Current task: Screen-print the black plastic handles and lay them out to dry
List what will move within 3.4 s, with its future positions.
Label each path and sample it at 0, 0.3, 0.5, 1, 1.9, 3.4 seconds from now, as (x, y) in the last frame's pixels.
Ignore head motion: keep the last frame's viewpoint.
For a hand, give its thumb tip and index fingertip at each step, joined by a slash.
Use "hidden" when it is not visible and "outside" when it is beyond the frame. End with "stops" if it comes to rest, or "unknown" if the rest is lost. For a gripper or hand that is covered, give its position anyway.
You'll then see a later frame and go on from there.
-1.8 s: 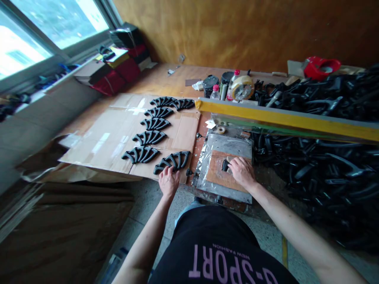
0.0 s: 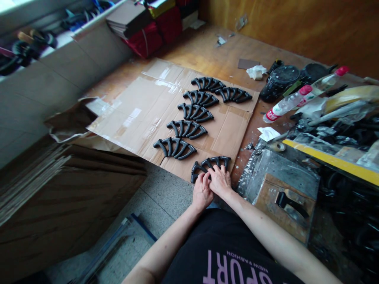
screen-printing frame with yellow edge: (338, 154) (338, 154) (338, 154) (338, 154) (338, 154) (270, 191)
wooden squeegee: outside outside outside outside outside (316, 193)
bunch of black plastic handles: (211, 166) (210, 165) (211, 162) (225, 122) (230, 109) (230, 109)
left hand: (210, 186)/(209, 173) (211, 185)/(209, 172) (212, 183)/(209, 172) (212, 166)/(214, 156) (214, 166)/(216, 158) (261, 194)/(252, 179)
right hand: (210, 179)/(209, 173) (208, 177)/(209, 172) (209, 174)/(208, 170) (218, 130)/(224, 126) (217, 128)/(219, 120) (308, 197)/(306, 194)

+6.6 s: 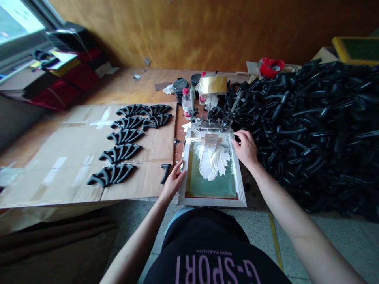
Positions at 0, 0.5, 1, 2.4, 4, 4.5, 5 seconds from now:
screen-printing frame with yellow edge: (212, 167) (222, 150) (215, 167) (217, 164) (226, 122) (212, 166) (210, 166)
wooden squeegee: (211, 141) (211, 141) (211, 141) (211, 141) (211, 141) (211, 141) (213, 171)
left hand: (186, 171)/(182, 162) (166, 138)/(180, 139) (178, 162)/(184, 161) (169, 153)/(182, 155) (167, 131)/(177, 138) (188, 171)/(184, 163) (188, 173)/(185, 164)
right hand: (236, 139)/(235, 134) (207, 182)/(203, 172) (239, 154)/(238, 149) (237, 124)/(239, 118) (214, 169)/(207, 167) (229, 141)/(232, 130) (216, 174)/(215, 177)

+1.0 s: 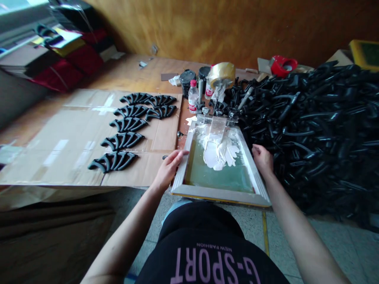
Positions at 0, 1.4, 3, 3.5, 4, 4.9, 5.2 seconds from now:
screen-printing frame with yellow edge: (219, 162) (221, 158) (234, 118) (214, 161) (212, 161) (236, 129) (241, 117)
wooden squeegee: (218, 127) (218, 127) (218, 127) (218, 127) (216, 165) (227, 104) (227, 104)
left hand: (183, 153)/(188, 153) (175, 143)/(187, 146) (174, 121)/(183, 129) (191, 163)/(187, 155) (190, 166)/(187, 157) (173, 111)/(189, 116) (204, 154)/(209, 159)
right hand: (243, 151)/(242, 147) (245, 120)/(247, 115) (216, 164)/(209, 161) (234, 138)/(239, 126) (218, 169)/(217, 172) (235, 144)/(237, 147) (215, 164)/(217, 164)

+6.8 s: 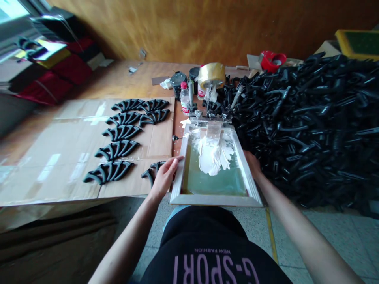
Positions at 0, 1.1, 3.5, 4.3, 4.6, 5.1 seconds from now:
screen-printing frame with yellow edge: (213, 163) (211, 163) (215, 163) (210, 163) (210, 162) (228, 132)
wooden squeegee: (214, 131) (211, 157) (214, 129) (210, 167) (209, 168) (213, 108)
left hand: (178, 160)/(182, 159) (185, 167)/(181, 160) (176, 158)/(181, 156) (185, 170)/(182, 162) (185, 169)/(181, 161) (159, 123)/(176, 125)
right hand: (234, 156)/(234, 152) (209, 163)/(207, 159) unknown

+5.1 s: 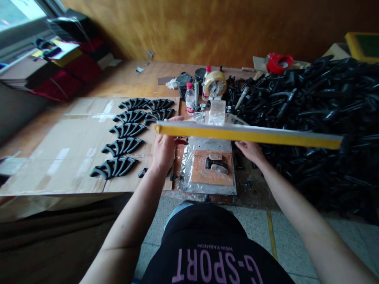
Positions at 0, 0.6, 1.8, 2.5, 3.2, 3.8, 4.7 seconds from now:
screen-printing frame with yellow edge: (232, 132) (234, 121) (217, 164) (213, 162) (225, 153) (248, 114) (248, 114)
wooden squeegee: (217, 112) (217, 112) (217, 112) (214, 165) (217, 105) stops
black plastic handle: (217, 164) (171, 175) (140, 178) (140, 178) (140, 178) (140, 178) hidden
black plastic handle: hidden hidden hidden hidden hidden (193, 165) (165, 154)
left hand: (167, 121)/(182, 124) (172, 173)/(175, 177) (183, 155)/(186, 151) (188, 166)/(185, 159) (172, 135)/(184, 139) (190, 166)/(196, 172) unknown

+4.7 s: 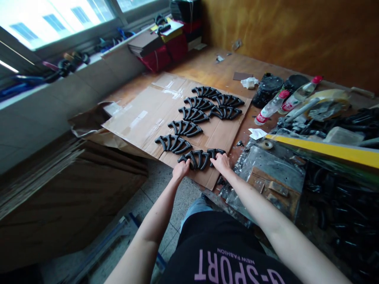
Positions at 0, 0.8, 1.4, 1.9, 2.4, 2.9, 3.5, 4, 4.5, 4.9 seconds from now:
screen-printing frame with yellow edge: (326, 146) (326, 146) (326, 146) (326, 146) (326, 146) (326, 146) (326, 146) (326, 146) (326, 146) outside
black plastic handle: (206, 159) (206, 159) (214, 155) (214, 154) (214, 151) (218, 144) (228, 125) (230, 128) (230, 128) hidden
black plastic handle: (200, 159) (200, 159) (207, 155) (207, 153) (207, 151) (212, 145) (223, 124) (227, 127) (227, 127) hidden
black plastic handle: (194, 159) (194, 159) (199, 156) (200, 155) (200, 153) (205, 148) (215, 124) (222, 127) (222, 127) hidden
black plastic handle: hidden (192, 158) (191, 158) (190, 156) (191, 155) (198, 150) (209, 126) (215, 127) (215, 127) hidden
black plastic handle: (216, 153) (219, 156) (220, 156) (219, 154) (218, 150) (223, 143) (234, 126) (234, 129) (234, 129) hidden
black plastic handle: hidden hidden hidden hidden hidden hidden hidden hidden (307, 194) (275, 194)
right hand: (212, 159)/(216, 158) (214, 162)/(216, 161) (201, 166)/(202, 159) (203, 160)/(202, 158) (199, 162)/(202, 158) (204, 154)/(208, 151) (212, 131)/(217, 127) (293, 185)/(287, 180) (313, 210)/(309, 199) (283, 204)/(275, 193)

